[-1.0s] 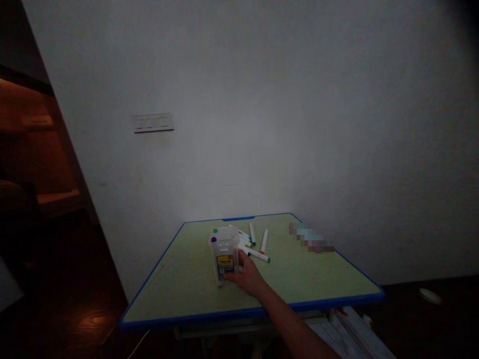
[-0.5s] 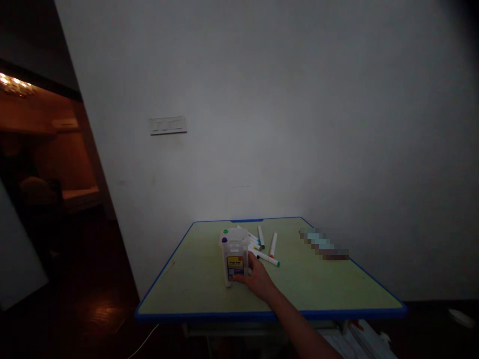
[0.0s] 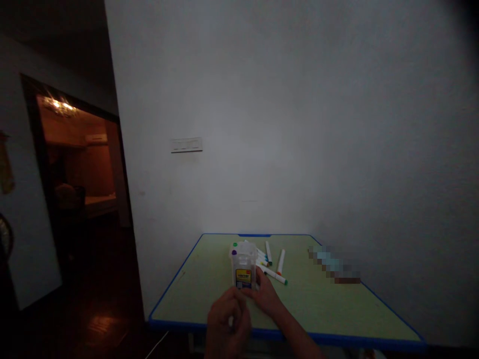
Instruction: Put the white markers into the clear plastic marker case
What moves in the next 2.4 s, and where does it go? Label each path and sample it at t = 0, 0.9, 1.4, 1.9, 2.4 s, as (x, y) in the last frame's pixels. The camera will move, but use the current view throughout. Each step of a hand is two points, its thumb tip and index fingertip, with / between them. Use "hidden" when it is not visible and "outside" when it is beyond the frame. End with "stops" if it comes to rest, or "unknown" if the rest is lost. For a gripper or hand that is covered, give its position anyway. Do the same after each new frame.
left hand: (245, 314)/(242, 340) (225, 289)/(223, 290) (227, 286)/(230, 279) (234, 286)/(234, 276) (232, 289)/(236, 278)

